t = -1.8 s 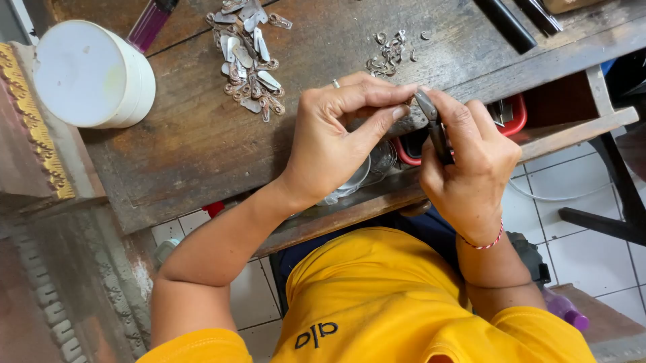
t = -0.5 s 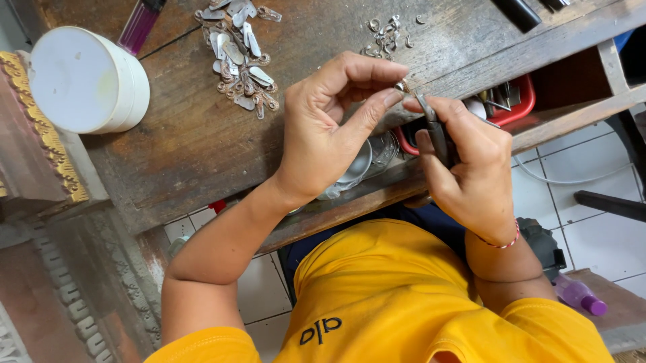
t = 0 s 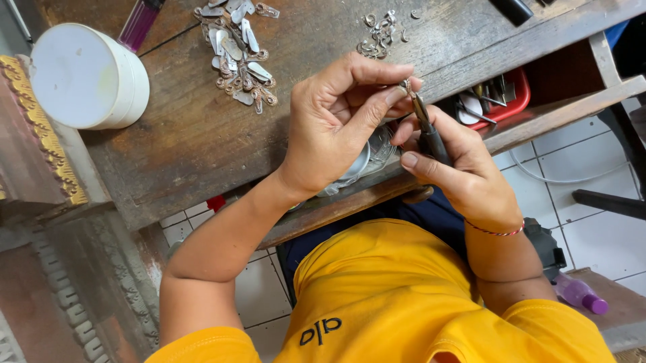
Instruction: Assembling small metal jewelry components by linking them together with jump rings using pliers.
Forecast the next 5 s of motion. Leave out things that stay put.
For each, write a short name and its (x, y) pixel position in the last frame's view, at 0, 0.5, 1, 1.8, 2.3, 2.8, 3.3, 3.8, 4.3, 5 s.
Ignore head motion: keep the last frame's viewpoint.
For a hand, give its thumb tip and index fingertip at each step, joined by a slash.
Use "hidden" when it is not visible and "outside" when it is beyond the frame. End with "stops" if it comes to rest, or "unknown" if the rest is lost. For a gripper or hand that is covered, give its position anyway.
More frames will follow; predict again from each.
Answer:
black-handled pliers: (428, 130) (429, 136) (429, 132) (431, 126) (429, 117) (437, 108) stops
small silver jewelry piece: (407, 86) (409, 92) (409, 87) (411, 86) (396, 71) (399, 80) (402, 81) (402, 82) (401, 82) (401, 87)
left hand: (395, 89)/(406, 74) (398, 95)/(412, 78) (402, 91)/(409, 76) (405, 91)/(410, 77) (394, 85)/(385, 73) (383, 75)/(386, 63) (395, 82)/(396, 69) stops
right hand: (403, 157)/(398, 143) (407, 163)/(402, 151) (408, 156)/(404, 152) (408, 149)/(401, 145) (407, 138)/(397, 127) (439, 101)/(429, 70) (438, 104)/(427, 68) (442, 106)/(428, 70) (442, 107)/(428, 67) (449, 106)/(428, 68)

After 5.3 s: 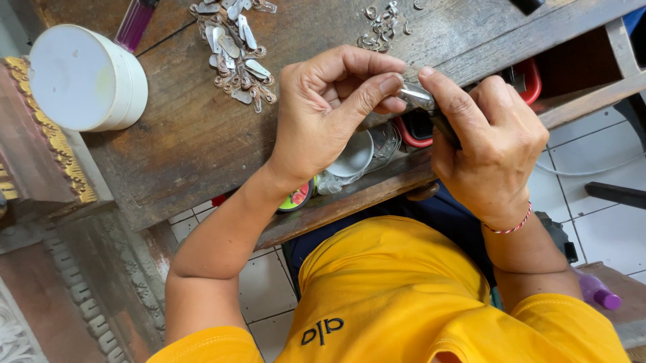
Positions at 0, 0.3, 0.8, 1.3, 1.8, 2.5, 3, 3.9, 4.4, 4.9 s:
small silver jewelry piece: (402, 88) (403, 87) (401, 85) (395, 79) (378, 59) (382, 55) (356, 49) (364, 45) (367, 54) (399, 68)
left hand: (396, 82)/(401, 69) (396, 81)/(402, 68) (396, 79)/(402, 68) (388, 72)/(394, 66) (366, 51)/(385, 47) (375, 59)/(380, 51) (373, 57)/(352, 34) (376, 58)/(362, 34) (379, 62)/(367, 49) (396, 77)/(405, 51)
right hand: (459, 105)/(427, 70) (454, 108)/(425, 75) (448, 120)/(420, 78) (441, 129)/(415, 79) (441, 111)/(430, 72) (439, 119)/(423, 69) (436, 109)/(434, 86) (421, 110)/(420, 88) (417, 108)/(418, 88) (424, 107)/(423, 81)

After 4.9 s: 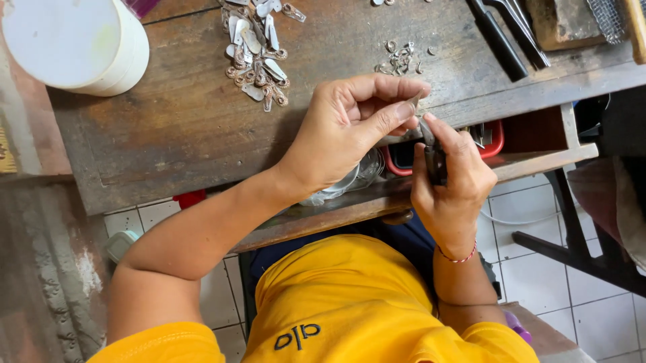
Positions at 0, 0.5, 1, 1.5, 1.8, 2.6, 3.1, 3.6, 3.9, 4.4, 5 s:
black-handled pliers: (432, 151) (432, 145) (431, 148) (432, 149) (431, 146) (431, 147) (432, 147) (432, 146) (432, 146) (470, 134) (462, 143)
small silver jewelry piece: (417, 103) (421, 110) (420, 112) (421, 112) (420, 110) (419, 110) (419, 113) (420, 112) (420, 112) (400, 85) (386, 70)
left hand: (413, 110)/(424, 90) (415, 121)/(422, 103) (416, 123)/(425, 107) (416, 125)/(426, 110) (418, 124)/(424, 111) (416, 123)/(424, 110) (416, 125)/(425, 113) (418, 124)/(425, 111) (418, 124)/(426, 110) (397, 86)/(403, 69) (384, 58)/(388, 66)
right hand: (425, 142)/(431, 119) (437, 143)/(439, 107) (434, 145)/(437, 108) (439, 149)/(438, 110) (437, 148)/(435, 111) (433, 141)/(430, 109) (438, 149)/(436, 108) (432, 142)/(433, 111) (422, 148)/(426, 114) (456, 124)/(462, 98) (447, 133)/(451, 115)

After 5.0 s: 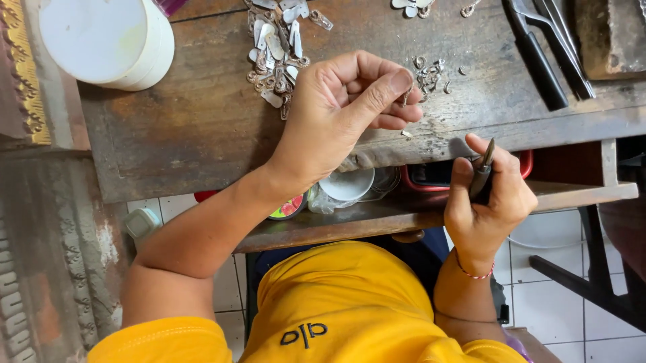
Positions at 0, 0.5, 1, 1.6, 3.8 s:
black-handled pliers: (482, 171) (479, 170) (477, 170) (446, 187) (501, 208)
small silver jewelry piece: (407, 93) (409, 89) (422, 103) (440, 145) hidden
left hand: (404, 81)/(410, 88) (405, 77)/(412, 83) (415, 100)/(427, 83) (432, 147)/(447, 135) unknown
right hand: (467, 158)/(473, 140) (463, 157)/(470, 139) (456, 162)/(478, 137) (436, 177)/(446, 153) (461, 206)/(465, 201)

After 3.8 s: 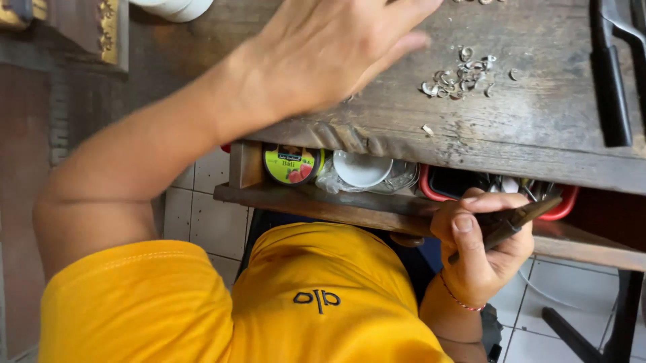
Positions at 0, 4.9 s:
right hand: (463, 213)/(470, 209) (622, 192)/(597, 209)

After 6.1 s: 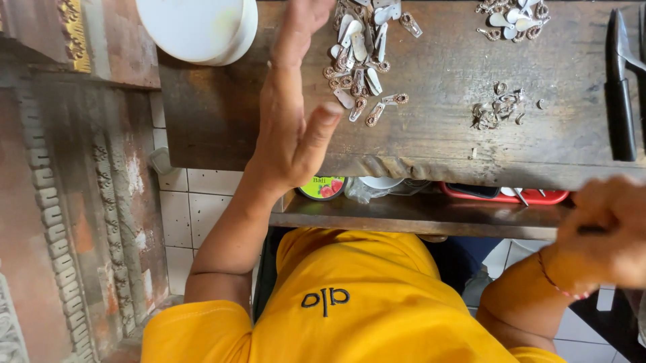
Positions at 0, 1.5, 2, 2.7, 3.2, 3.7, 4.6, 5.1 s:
black-handled pliers: (593, 230) (507, 184) (508, 192) (505, 201) (501, 199) (487, 194) (488, 199) (492, 200)
small silver jewelry piece: hidden (505, 142) (518, 158) (509, 164) (506, 155) (498, 140) (499, 148) (502, 146)
left hand: (335, 106)/(313, 7) (499, 156)/(507, 135) (504, 165)/(513, 151) (501, 171)/(514, 162) (497, 161)/(516, 141) (501, 146)/(509, 135) (501, 154)/(508, 144) (503, 151)/(509, 143)
right hand: (571, 203)/(618, 209) (475, 197)/(469, 171) (478, 207)/(474, 167) (473, 211)/(465, 188) (471, 210)/(460, 201) (459, 209)/(449, 182) (461, 212)/(447, 204) (463, 213)/(452, 207)

